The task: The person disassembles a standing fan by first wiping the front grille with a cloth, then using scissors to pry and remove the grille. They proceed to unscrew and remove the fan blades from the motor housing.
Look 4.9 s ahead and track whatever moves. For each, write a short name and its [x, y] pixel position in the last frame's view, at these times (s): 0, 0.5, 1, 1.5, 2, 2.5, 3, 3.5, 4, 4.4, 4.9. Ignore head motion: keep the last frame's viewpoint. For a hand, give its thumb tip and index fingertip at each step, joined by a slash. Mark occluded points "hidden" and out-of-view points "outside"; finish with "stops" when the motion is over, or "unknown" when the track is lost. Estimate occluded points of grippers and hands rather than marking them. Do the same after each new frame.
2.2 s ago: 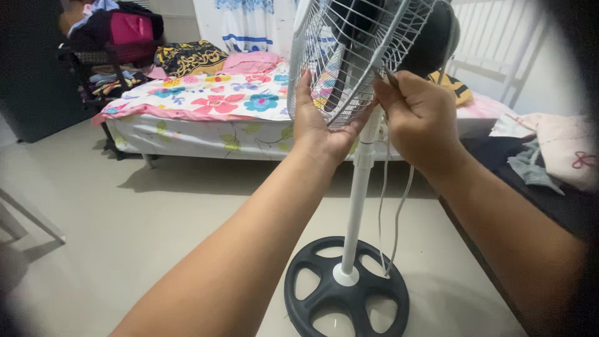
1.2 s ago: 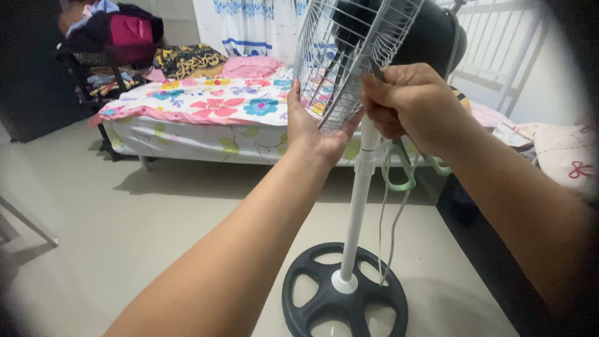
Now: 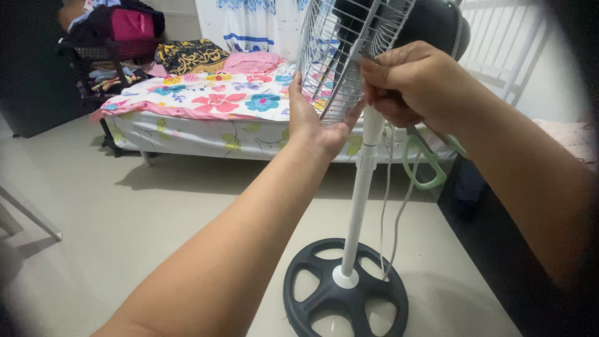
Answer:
green-handled scissors: [410, 124] [399, 131] [391, 125] [382, 135] [401, 136] [391, 136] outside outside outside [286, 8] [305, 56]
left hand: [296, 76]/[331, 69] [293, 76]/[328, 70] [291, 75]/[328, 70] [289, 76]/[323, 71] [293, 74]/[327, 67] [286, 70]/[323, 75] [299, 84]/[331, 116] outside/[278, 17] outside/[294, 5] outside outside
right hand: [364, 63]/[370, 99] [367, 59]/[364, 95] [364, 63]/[362, 95] [363, 56]/[360, 96] [363, 63]/[370, 101] [376, 77]/[374, 93] outside outside outside outside/[308, 10] [326, 50]/[318, 60]

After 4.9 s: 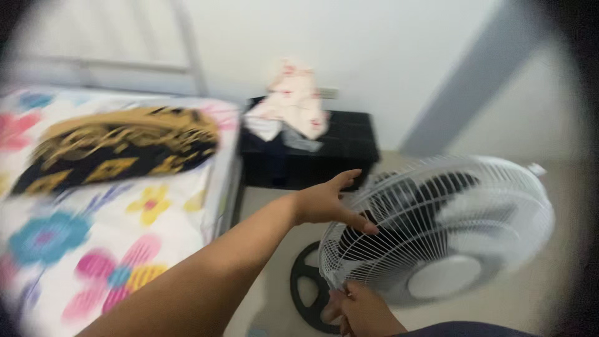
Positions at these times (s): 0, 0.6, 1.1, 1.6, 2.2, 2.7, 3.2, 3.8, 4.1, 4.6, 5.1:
green-handled scissors: [346, 323] [310, 323] [290, 307] [299, 297] [312, 287] [310, 300] [307, 298] [297, 306] [302, 308] [318, 321] [308, 308]
left hand: [367, 233]/[353, 172] [391, 241]/[376, 178] [383, 263]/[397, 193] [391, 255]/[392, 201] [394, 256]/[396, 198] [399, 250]/[399, 195] [402, 237]/[404, 191] [410, 241]/[408, 194] [407, 243]/[406, 193] [402, 250]/[401, 195] [409, 233]/[407, 193]
right hand: [335, 293]/[335, 304] [325, 291]/[311, 300] [329, 296]/[317, 288] [337, 299]/[326, 285] [342, 297]/[338, 286] [348, 299]/[338, 293] [346, 290]/[334, 287] [336, 302]/[320, 293] [342, 297]/[328, 292] [343, 300]/[333, 296] [339, 289]/[328, 286]

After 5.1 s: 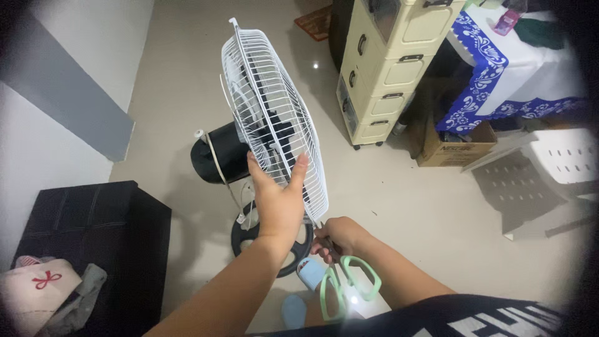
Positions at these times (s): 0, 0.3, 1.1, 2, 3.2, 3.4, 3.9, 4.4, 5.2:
green-handled scissors: [337, 262] [336, 263] [344, 262] [366, 251] [307, 161] [303, 157] [306, 174] [343, 150] [401, 111]
white wire front fan grille: [292, 124] [292, 124] [292, 124] [278, 125] [263, 141] [265, 139] [266, 153] [364, 106] [373, 167]
left hand: [305, 157]/[251, 149] [303, 153]/[250, 147] [298, 114]/[253, 74] [264, 177]/[296, 131] [256, 106]/[215, 102] [253, 93]/[224, 95] [246, 60]/[235, 86] [341, 73]/[347, 113] [449, 166]/[437, 182]
right hand: [318, 230]/[317, 241] [317, 234]/[318, 246] [320, 226]/[317, 230] [340, 210]/[335, 211] [282, 128]/[281, 149] [278, 126]/[276, 148] [275, 139]/[279, 167] [306, 135]/[314, 147] [376, 110]/[378, 113]

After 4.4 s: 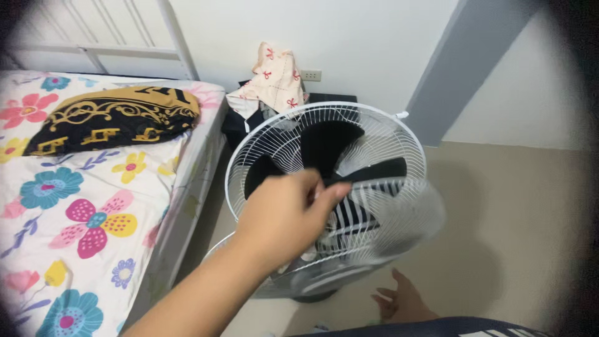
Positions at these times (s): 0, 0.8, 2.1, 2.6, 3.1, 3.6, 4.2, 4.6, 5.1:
green-handled scissors: [378, 319] outside outside outside outside outside outside [410, 266] [386, 192]
white wire front fan grille: [332, 239] outside [425, 328] [389, 320] [386, 322] [387, 326] [380, 316] stops
black fan blade cap: [334, 183] [334, 183] [334, 183] [334, 183] [334, 183] [334, 183] [334, 183] [334, 183] [350, 179]
left hand: [347, 188]/[314, 209] outside [350, 325]/[344, 301] [345, 327]/[336, 316] [346, 327]/[339, 314] [347, 326]/[332, 312] [368, 306]/[361, 282] [317, 258]/[314, 250] [290, 195]/[283, 191]
right hand: [398, 272]/[388, 286] outside outside outside outside outside [399, 303]/[399, 308] [389, 238]/[393, 239] [351, 180]/[378, 173]

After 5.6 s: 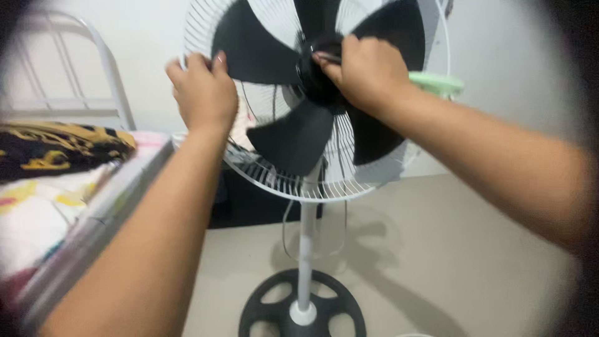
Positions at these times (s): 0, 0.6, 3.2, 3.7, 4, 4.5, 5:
green-handled scissors: [393, 75] [384, 39] hidden hidden [392, 110] [398, 83] [398, 80]
black fan blade cap: [328, 64] [327, 69] hidden hidden [337, 80] [336, 68] [333, 60]
right hand: [317, 60]/[352, 61] [324, 84]/[354, 61] unknown

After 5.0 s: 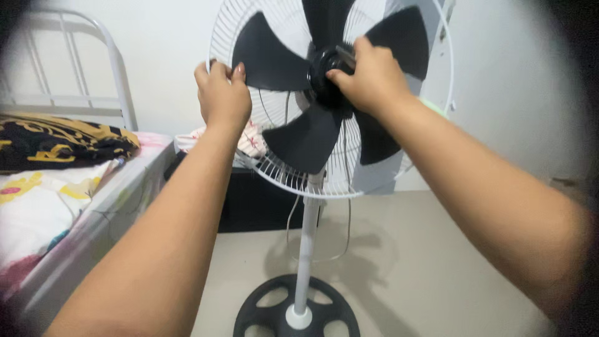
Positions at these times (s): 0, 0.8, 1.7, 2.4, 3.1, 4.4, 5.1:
green-handled scissors: [388, 86] [386, 100] [382, 98] [400, 87] [395, 94] [384, 90] [389, 96]
black fan blade cap: [334, 67] [341, 79] [340, 78] stops
left hand: [241, 68]/[232, 79] [244, 79]/[236, 92] [245, 78]/[237, 90] [244, 77]/[235, 88] [243, 75]/[236, 88] [243, 71]/[235, 84] [240, 68]/[233, 82]
right hand: [331, 74]/[356, 57] [341, 85]/[365, 85] [339, 74]/[360, 89] [346, 65]/[367, 84] [333, 75]/[358, 78] [337, 83]/[356, 64] [338, 81]/[369, 93]

